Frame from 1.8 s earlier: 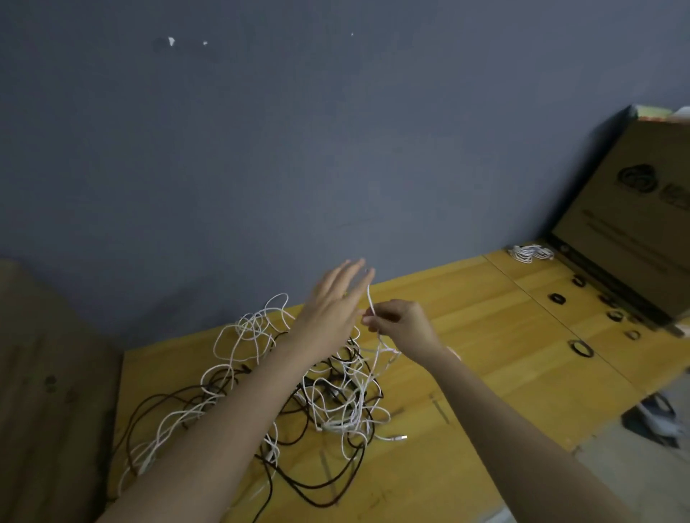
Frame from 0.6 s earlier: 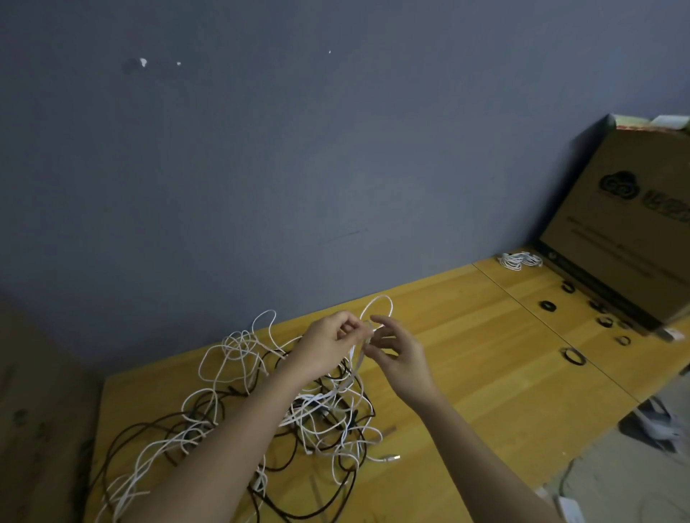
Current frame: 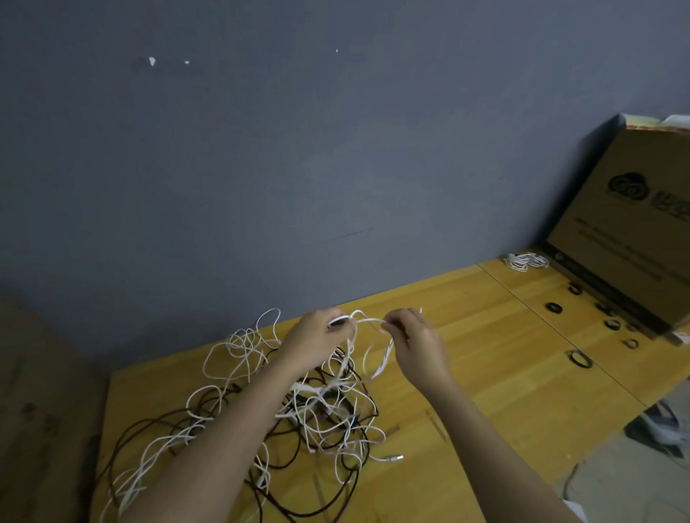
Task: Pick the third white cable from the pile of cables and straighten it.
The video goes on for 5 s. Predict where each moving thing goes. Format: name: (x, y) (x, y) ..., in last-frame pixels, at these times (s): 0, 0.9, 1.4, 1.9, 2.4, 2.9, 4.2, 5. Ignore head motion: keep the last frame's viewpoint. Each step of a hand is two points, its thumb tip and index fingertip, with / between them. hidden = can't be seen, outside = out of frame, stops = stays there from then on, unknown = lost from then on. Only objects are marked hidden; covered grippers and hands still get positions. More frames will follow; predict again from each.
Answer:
white charging cable: (369, 320) (385, 303) (378, 309) (351, 316) (373, 315) (374, 306) (323, 328) (359, 328)
left hand: (355, 318)/(353, 332) (378, 330)/(376, 336) (349, 294)/(353, 298) (303, 305)/(305, 302) (358, 290)/(360, 307) (310, 242)/(323, 254) (321, 266)/(331, 268) (279, 296)/(273, 324)
right hand: (386, 322)/(384, 324) (391, 288)/(392, 291) (365, 318)/(359, 307) (420, 299)/(408, 290) (377, 310)/(374, 299) (401, 342)/(398, 342) (314, 386)/(339, 389) (416, 350)/(410, 358)

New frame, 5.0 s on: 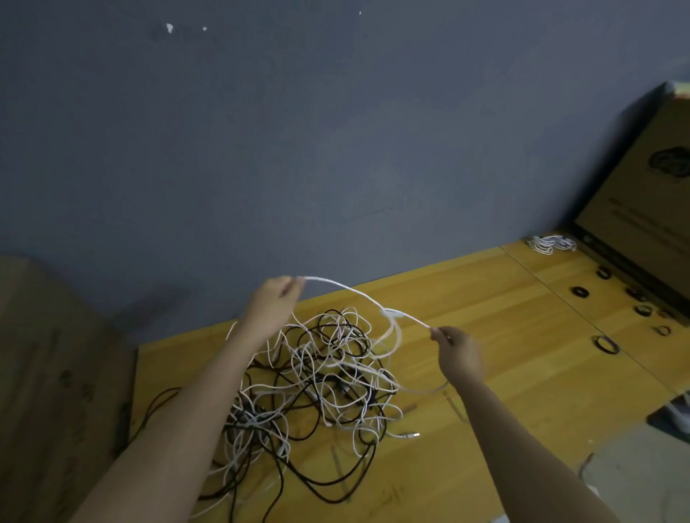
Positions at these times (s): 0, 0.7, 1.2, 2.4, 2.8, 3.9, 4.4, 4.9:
white charging cable: (379, 307) (383, 273) (376, 256) (374, 334) (382, 317) (363, 277) (357, 279) (358, 282)
left hand: (299, 273)/(294, 301) (352, 251)/(346, 264) (343, 263)/(324, 287) (345, 337)/(323, 341) (354, 318)/(338, 340) (336, 268)/(331, 298) (346, 266)/(345, 301) (343, 281)/(349, 300)
right hand: (437, 331)/(430, 339) (355, 316)/(349, 281) (409, 287)/(398, 291) (397, 325)/(400, 341) (417, 296)/(411, 319) (381, 286)/(375, 279) (355, 277)/(362, 260) (365, 277)/(374, 274)

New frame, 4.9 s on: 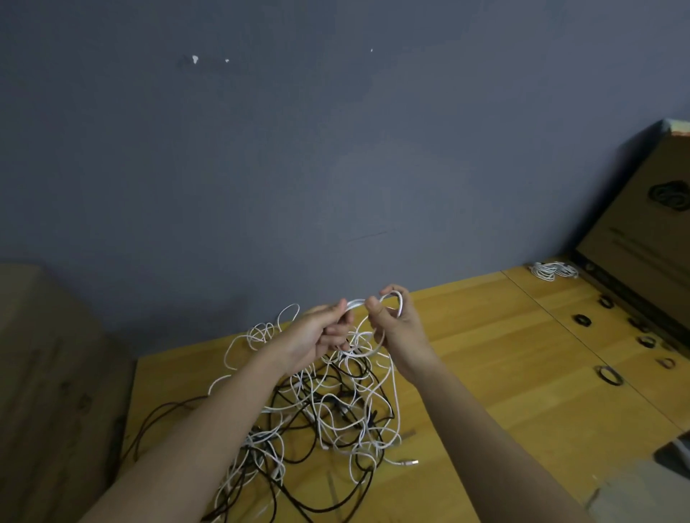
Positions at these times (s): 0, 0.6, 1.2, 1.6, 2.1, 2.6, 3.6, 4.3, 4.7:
white charging cable: (361, 303) (338, 313) (362, 328) (364, 321) (337, 309) (345, 325) (327, 298) (361, 341) (340, 305)
left hand: (347, 302)/(352, 320) (335, 264)/(343, 275) (342, 301)/(340, 299) (338, 284)/(336, 278) (281, 267)/(277, 288) (228, 284)/(223, 288) (317, 256)/(332, 256) (348, 361)/(322, 360) (266, 267)/(273, 294)
right hand: (368, 298)/(377, 296) (337, 375)/(340, 360) (408, 326)/(423, 340) (395, 293)/(388, 314) (411, 302)/(406, 306) (476, 346)/(463, 353) (335, 390)/(346, 392) (431, 325)/(416, 316) (430, 364)/(421, 349)

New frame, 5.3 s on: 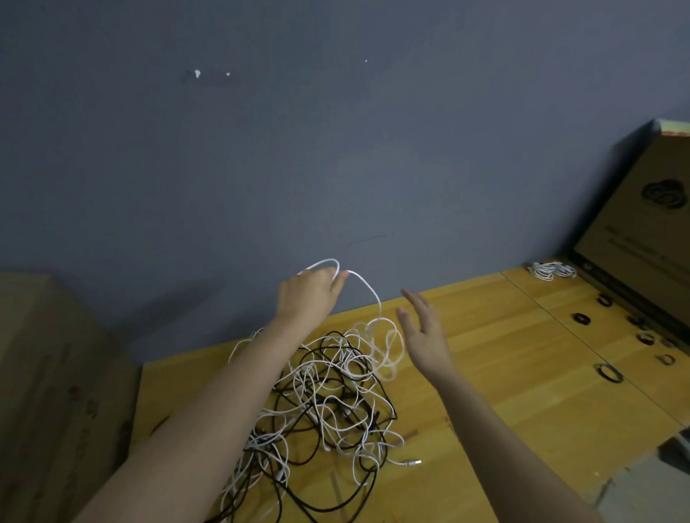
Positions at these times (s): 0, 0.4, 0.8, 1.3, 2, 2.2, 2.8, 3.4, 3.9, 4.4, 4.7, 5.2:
white charging cable: (356, 275) (352, 277) (341, 287) (329, 283) (323, 281) (326, 259) (380, 5) (360, 201) (338, 246) (343, 298) (349, 268) (353, 160)
left hand: (345, 265)/(329, 270) (351, 255)/(336, 283) (343, 244)/(350, 261) (352, 310)/(339, 289) (292, 267)/(291, 289) (301, 255)/(303, 280) (344, 29)/(350, 76) (363, 164)/(343, 196) (355, 239)/(353, 256) (370, 328)/(343, 314) (375, 275)/(352, 283) (375, 151)/(350, 181)
right hand: (400, 306)/(403, 287) (398, 284)/(386, 292) (348, 322)/(337, 338) (355, 382)/(346, 371) (417, 342)/(414, 342) (391, 336)/(388, 335) (436, 62)/(406, 81) (439, 219)/(428, 211) (335, 365)/(344, 379) (396, 329)/(414, 324) (399, 307)/(421, 314) (379, 254)/(383, 265)

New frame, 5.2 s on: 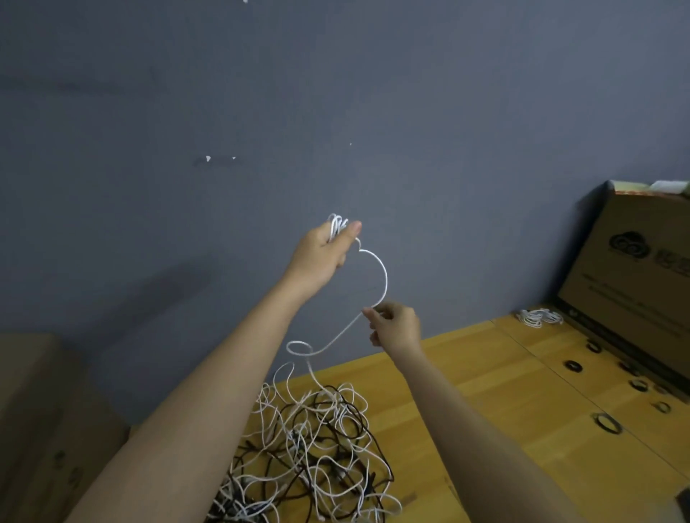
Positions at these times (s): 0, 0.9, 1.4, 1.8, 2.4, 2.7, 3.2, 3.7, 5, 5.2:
white charging cable: (340, 229) (365, 142) (351, 261) (345, 327) (318, 320) (351, 378) (314, 315) (321, 302) (310, 317) (301, 308)
left hand: (357, 223)/(335, 248) (354, 108)/(336, 144) (334, 239)/(326, 272) (340, 314)/(328, 346) (342, 325)/(340, 343) (374, 390)/(347, 395) (296, 306)/(306, 319) (329, 296)/(340, 315) (328, 312)/(330, 326) (326, 324)/(313, 322)
right hand: (366, 308)/(370, 318) (428, 178)/(422, 180) (353, 364)/(351, 378) (460, 285)/(452, 286) (334, 421)/(328, 408) (383, 370)/(387, 368) (408, 397)/(410, 403) (384, 380)/(394, 343) (346, 381)/(326, 393) (341, 410)/(346, 424)

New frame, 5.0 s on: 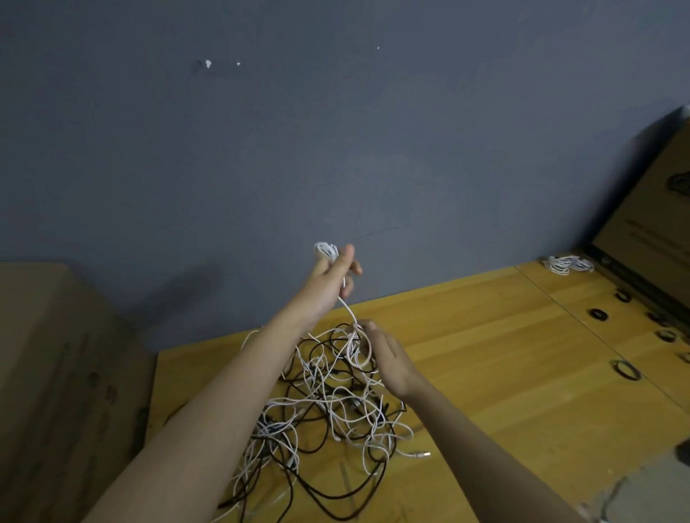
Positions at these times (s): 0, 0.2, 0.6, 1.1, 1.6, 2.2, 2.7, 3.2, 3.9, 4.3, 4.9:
white charging cable: (329, 253) (319, 245) (338, 280) (351, 251) (321, 266) (461, 77) (412, 163) (372, 260) (301, 255) (326, 280) (355, 274)
left hand: (349, 248)/(351, 263) (345, 262)/(331, 260) (360, 308)/(336, 301) (371, 259)/(362, 276) (344, 274)/(321, 286) (488, 74)/(461, 90) (438, 154)/(425, 194) (372, 227)/(359, 264) (328, 257)/(321, 268) (351, 282)/(336, 295) (349, 241)/(327, 278)
right hand: (366, 321)/(345, 332) (360, 349)/(364, 362) (426, 290)/(416, 297) (360, 335)/(355, 333) (418, 269)/(409, 269) outside/(591, 3) (486, 152)/(472, 154) (376, 258)/(371, 271) (321, 325)/(321, 329) (364, 302)/(358, 293) (367, 287)/(372, 289)

